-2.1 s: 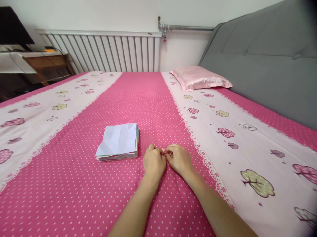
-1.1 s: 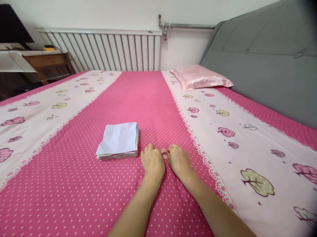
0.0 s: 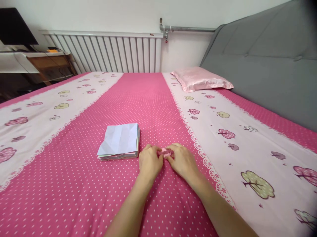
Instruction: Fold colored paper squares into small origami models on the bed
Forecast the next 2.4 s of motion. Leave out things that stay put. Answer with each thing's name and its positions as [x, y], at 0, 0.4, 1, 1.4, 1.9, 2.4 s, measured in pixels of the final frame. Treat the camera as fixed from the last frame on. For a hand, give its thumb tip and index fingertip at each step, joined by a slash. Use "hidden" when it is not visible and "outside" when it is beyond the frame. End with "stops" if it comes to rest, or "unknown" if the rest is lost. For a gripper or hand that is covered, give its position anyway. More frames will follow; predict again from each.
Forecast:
left hand: [160, 154]/[161, 152] [152, 151]/[156, 146] [157, 150]/[159, 145] [163, 154]/[162, 146] [161, 155]/[164, 148] [162, 154]/[165, 147]
right hand: [167, 155]/[166, 152] [178, 152]/[170, 144] [169, 155]/[168, 153] [168, 158]/[167, 155] stops

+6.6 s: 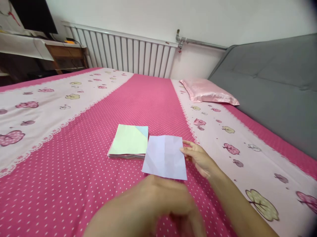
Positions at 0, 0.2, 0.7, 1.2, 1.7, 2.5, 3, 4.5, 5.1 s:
lavender paper square: [165, 157] [176, 162] [176, 163] [176, 163] [176, 163] [176, 163] [176, 163] [176, 163] [179, 164]
left hand: [202, 230]/[209, 230] [194, 170]/[202, 165] [180, 167]/[178, 153] [176, 166]/[176, 152] [170, 161]/[166, 149] [164, 143]/[153, 139] [174, 159]/[176, 147] [173, 168]/[172, 154] [162, 152]/[156, 144]
right hand: [179, 148]/[181, 140] [188, 157]/[191, 148] [178, 161]/[177, 145] [173, 160]/[173, 148] unknown

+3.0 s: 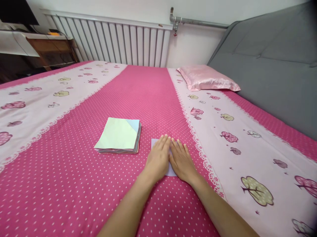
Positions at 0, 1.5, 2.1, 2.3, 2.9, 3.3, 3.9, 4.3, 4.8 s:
lavender paper square: [167, 157] [167, 157] [170, 156] [170, 156] [173, 147] [174, 149] [177, 157] [191, 186] outside
left hand: [166, 152]/[169, 140] [166, 161]/[165, 146] [154, 146]/[148, 138] [158, 144]/[152, 138] [165, 146]/[167, 143] [170, 148]/[174, 142] [181, 155]/[183, 150] [175, 160]/[182, 159] outside
right hand: [169, 154]/[170, 142] [164, 161]/[165, 145] [184, 148]/[188, 139] [180, 151]/[185, 138] [187, 142]/[189, 130] [184, 143]/[184, 132] [175, 152]/[174, 139] [180, 175]/[179, 160] outside/[138, 231]

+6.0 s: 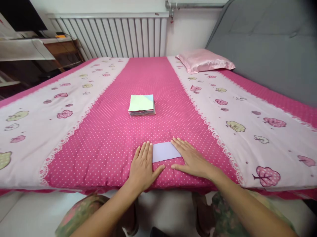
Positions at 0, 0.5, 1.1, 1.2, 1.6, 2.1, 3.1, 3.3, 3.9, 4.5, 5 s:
lavender paper square: [164, 152] [166, 144] [161, 146] [159, 147] [166, 152] [169, 140] [180, 149] [181, 151] [176, 145] [173, 145] [174, 146]
left hand: [164, 166]/[154, 145] [160, 153]/[158, 137] [154, 132]/[164, 134] [153, 134]/[161, 133] [158, 138]/[167, 136] [162, 141]/[172, 136] [179, 157]/[179, 162] [180, 158]/[180, 164] [175, 152]/[177, 160] [165, 139]/[175, 141] [166, 145]/[173, 143]
right hand: [173, 166]/[171, 142] [182, 144]/[174, 141] [168, 160]/[160, 160] [166, 163]/[156, 164] [172, 151]/[167, 150] [172, 147]/[170, 144] [179, 138]/[180, 140] [179, 141]/[179, 140] [179, 140]/[178, 136] [177, 145]/[174, 134] [176, 149]/[174, 141]

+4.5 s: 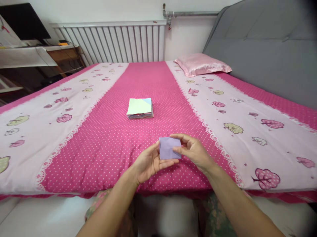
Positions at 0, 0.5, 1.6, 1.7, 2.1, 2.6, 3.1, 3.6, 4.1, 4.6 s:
lavender paper square: [170, 148] [171, 149] [159, 142] [159, 140] [160, 139] [159, 139] [157, 137] [158, 135] [166, 148] [167, 145]
left hand: [162, 141]/[173, 144] [163, 148]/[170, 146] [156, 141]/[161, 136] [156, 141]/[161, 136] [163, 144]/[165, 138] [166, 147]/[165, 140] [163, 144]/[164, 142] [162, 142]/[162, 140] [159, 144]/[160, 138] [160, 149]/[161, 139]
right hand: [174, 148]/[171, 136] [173, 151]/[171, 144] [172, 150]/[167, 147] [172, 150]/[167, 147] [171, 147]/[169, 145] [172, 145]/[176, 142] [173, 144]/[177, 139] [172, 145]/[175, 140] [170, 150]/[172, 131] [171, 150]/[167, 143]

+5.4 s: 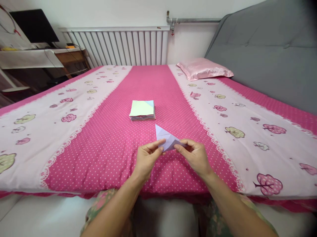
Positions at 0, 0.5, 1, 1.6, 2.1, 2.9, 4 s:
lavender paper square: [167, 139] [169, 140] [170, 142] [165, 141] [168, 147] [173, 151] [178, 155]
left hand: [166, 147]/[165, 140] [170, 151]/[165, 139] [170, 151]/[161, 134] [161, 141]/[162, 145] [162, 141]/[162, 148] [166, 144]/[167, 151] [170, 147]/[169, 145]
right hand: [176, 146]/[175, 146] [177, 146]/[183, 139] [172, 150]/[172, 147] [169, 156]/[166, 142] [176, 148]/[175, 145] [177, 146]/[173, 141] [172, 151]/[176, 145]

